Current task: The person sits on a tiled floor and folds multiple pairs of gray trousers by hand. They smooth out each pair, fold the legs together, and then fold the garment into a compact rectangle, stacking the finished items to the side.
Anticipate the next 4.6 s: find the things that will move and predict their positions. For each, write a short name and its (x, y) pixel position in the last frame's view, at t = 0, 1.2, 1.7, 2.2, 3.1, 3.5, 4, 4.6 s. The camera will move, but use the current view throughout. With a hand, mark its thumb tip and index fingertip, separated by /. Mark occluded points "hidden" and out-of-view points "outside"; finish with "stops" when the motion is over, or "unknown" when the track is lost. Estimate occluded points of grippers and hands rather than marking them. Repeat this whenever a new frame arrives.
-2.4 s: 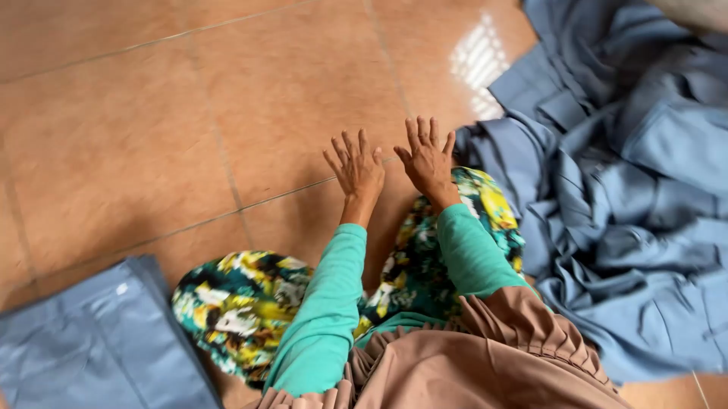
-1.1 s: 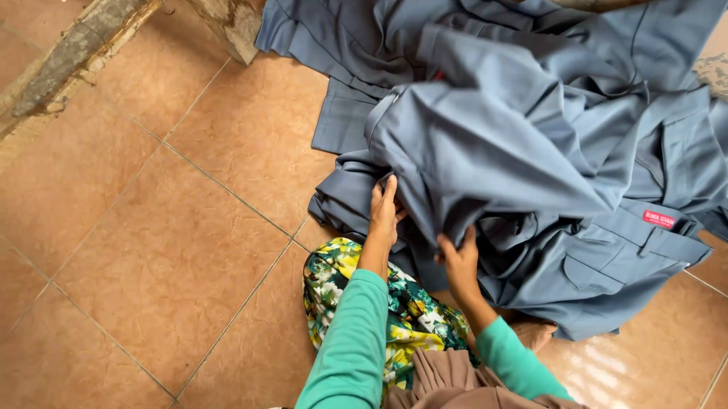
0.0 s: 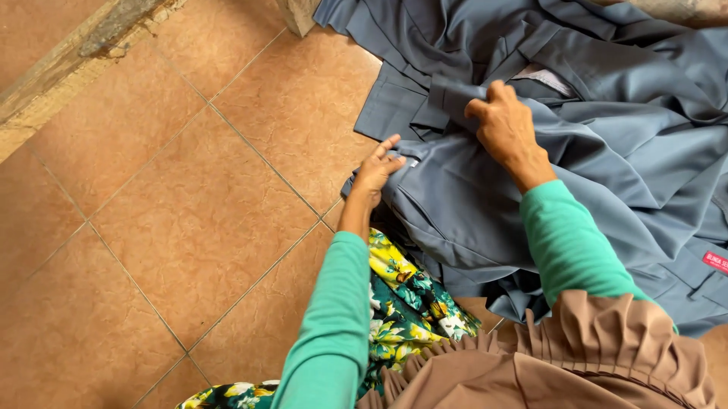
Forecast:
gray trousers: (512, 193) (427, 172) (306, 186) (254, 228) (204, 287) (154, 320) (143, 318) (145, 334)
left hand: (402, 161)/(395, 139) (298, 141)/(297, 138) (189, 240)/(202, 233) (171, 346)/(174, 335) (180, 333)/(202, 332) (88, 394)/(115, 385) (168, 332)/(182, 340) (129, 354)/(167, 355)
right hand: (483, 116)/(473, 118) (457, 110)/(472, 93) (337, 165)/(340, 169) (262, 248)/(264, 248) (256, 310)/(253, 310) (269, 300)/(270, 296) (270, 307)/(236, 295) (264, 287)/(255, 289)

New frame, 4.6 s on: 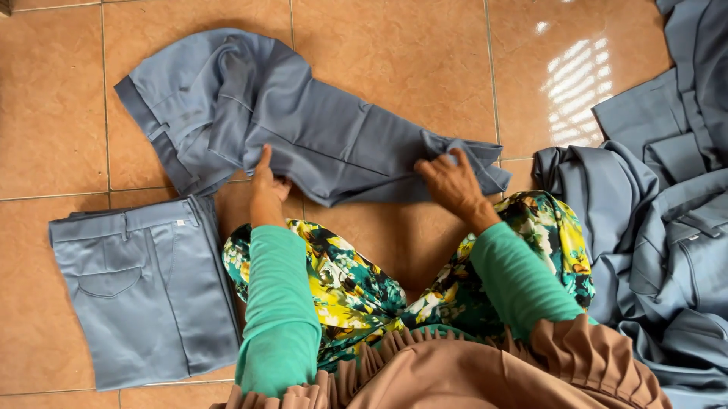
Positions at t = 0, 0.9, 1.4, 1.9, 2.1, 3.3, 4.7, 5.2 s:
gray trousers: (318, 131) (297, 127) (304, 126) (306, 127) (307, 124) (309, 125) (357, 128) (333, 127)
left hand: (267, 135)/(275, 160) (228, 166)/(241, 185) (277, 163)/(276, 185) (331, 152)/(326, 130) (337, 157)/(330, 133) (338, 157)/(329, 133) (347, 129)/(365, 140) (338, 141)/(329, 133)
right hand: (428, 174)/(420, 169) (479, 165)/(467, 145) (470, 173)/(499, 139) (474, 131)/(482, 111) (473, 115)/(482, 107) (459, 157)/(489, 152) (402, 132)/(418, 104) (441, 149)/(450, 123)

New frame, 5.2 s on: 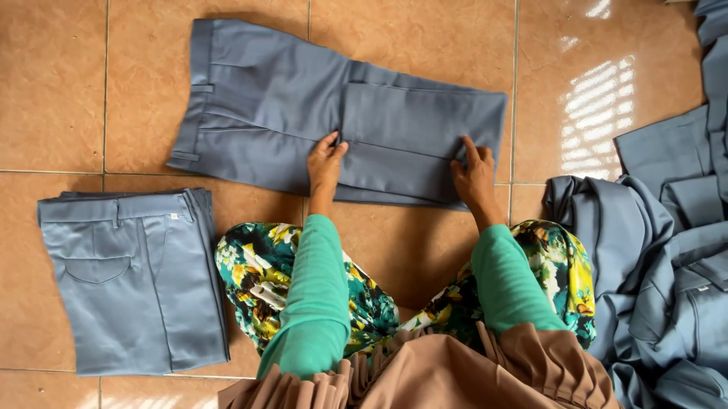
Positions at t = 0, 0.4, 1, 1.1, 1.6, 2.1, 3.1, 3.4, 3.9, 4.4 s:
gray trousers: (341, 127) (331, 121) (334, 123) (336, 123) (336, 123) (336, 123) (345, 137) (397, 166) (374, 162) (408, 163)
left hand: (345, 143)/(337, 133) (351, 150)/(332, 136) (363, 149)/(347, 120) (404, 150)/(404, 127) (381, 117)/(369, 97) (404, 111)/(397, 85) (372, 199)/(371, 166) (436, 245)/(431, 211) (439, 244)/(433, 242) (340, 177)/(330, 165)
right hand: (453, 163)/(465, 137) (456, 157)/(467, 138) (481, 148)/(510, 130) (450, 144)/(466, 122) (475, 131)/(495, 112) (481, 104)/(500, 83) (512, 172)/(518, 176) (520, 155)/(551, 190) (384, 205)/(394, 180) (434, 198)/(436, 167)

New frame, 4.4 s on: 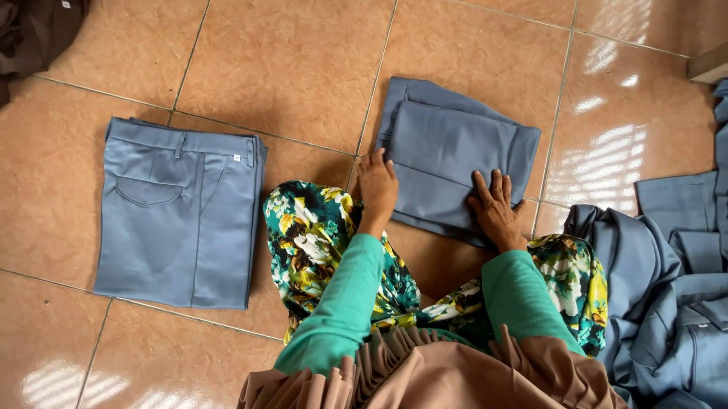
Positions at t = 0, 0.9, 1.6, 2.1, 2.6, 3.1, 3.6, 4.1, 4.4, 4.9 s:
gray trousers: (455, 161) (452, 155) (452, 155) (452, 155) (452, 155) (452, 155) (445, 165) (444, 174) (416, 178) (458, 137)
left hand: (388, 162)/(381, 150) (407, 170)/(399, 151) (396, 170)/(393, 146) (396, 169)/(396, 145) (396, 170)/(395, 146) (392, 170)/(391, 146) (386, 181)/(354, 164) (418, 185)/(397, 182) (434, 146)/(396, 141) (451, 197)/(430, 218)
right hand: (470, 198)/(477, 172) (431, 191)/(434, 170) (465, 147)/(478, 128) (493, 130)/(501, 116) (512, 128)/(523, 136) (443, 244)/(466, 206) (456, 240)/(480, 199) (462, 247)/(466, 202) (448, 229)/(440, 225) (468, 210)/(469, 205)

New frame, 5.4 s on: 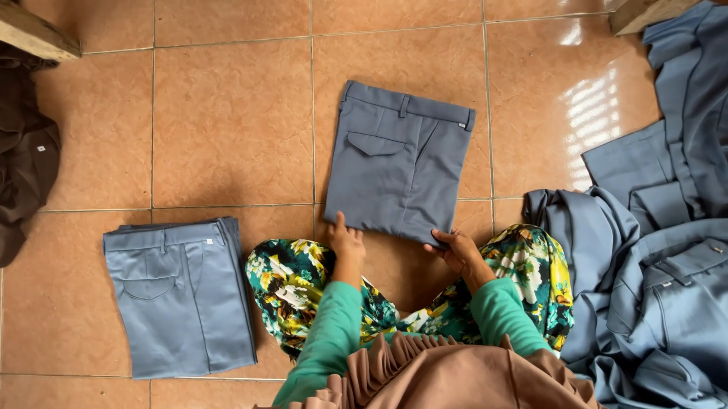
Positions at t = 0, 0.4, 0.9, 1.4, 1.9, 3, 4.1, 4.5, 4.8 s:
gray trousers: (398, 165) (392, 168) (379, 188) (360, 178) (134, 248) (180, 303) (183, 295) stops
left hand: (339, 207)/(330, 219) (404, 219)/(385, 229) (382, 241)/(369, 243) (326, 234)/(321, 222) (141, 346)/(137, 329) (211, 351)/(194, 374) (198, 263)/(169, 261) (206, 251)/(178, 248) (269, 206)/(245, 194)
right hand: (433, 231)/(434, 226) (414, 228)/(416, 225) (442, 163)/(451, 170) (418, 131)/(430, 135) (148, 174)/(149, 157) (206, 257)/(202, 230) (216, 245)/(220, 216) (224, 239)/(229, 212) (298, 201)/(309, 178)

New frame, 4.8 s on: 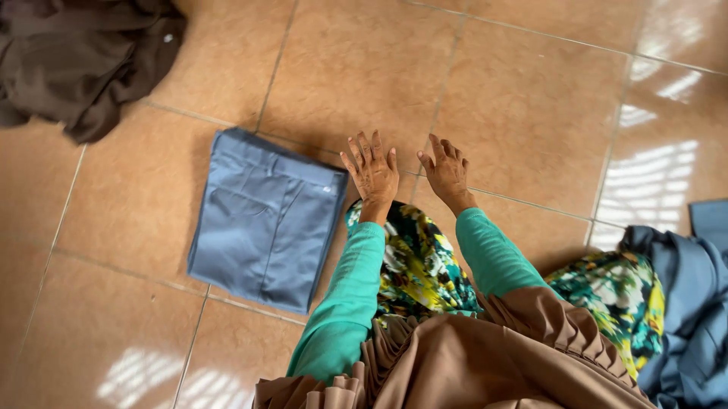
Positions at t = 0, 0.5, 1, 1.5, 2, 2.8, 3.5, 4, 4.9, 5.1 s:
gray trousers: hidden hidden outside outside outside (710, 394) (683, 371) (663, 354) (675, 191) (682, 81)
left hand: (392, 149)/(374, 131) (445, 151)/(430, 132) (564, 177)/(555, 156) (709, 304)/(713, 282) outside (695, 254)/(700, 249) outside outside (591, 83)/(629, 82) (530, 33)/(564, 23)
right hand: (419, 153)/(431, 136) (482, 154)/(494, 141) (605, 191)/(617, 186) outside outside outside outside (724, 393)/outside outside outside

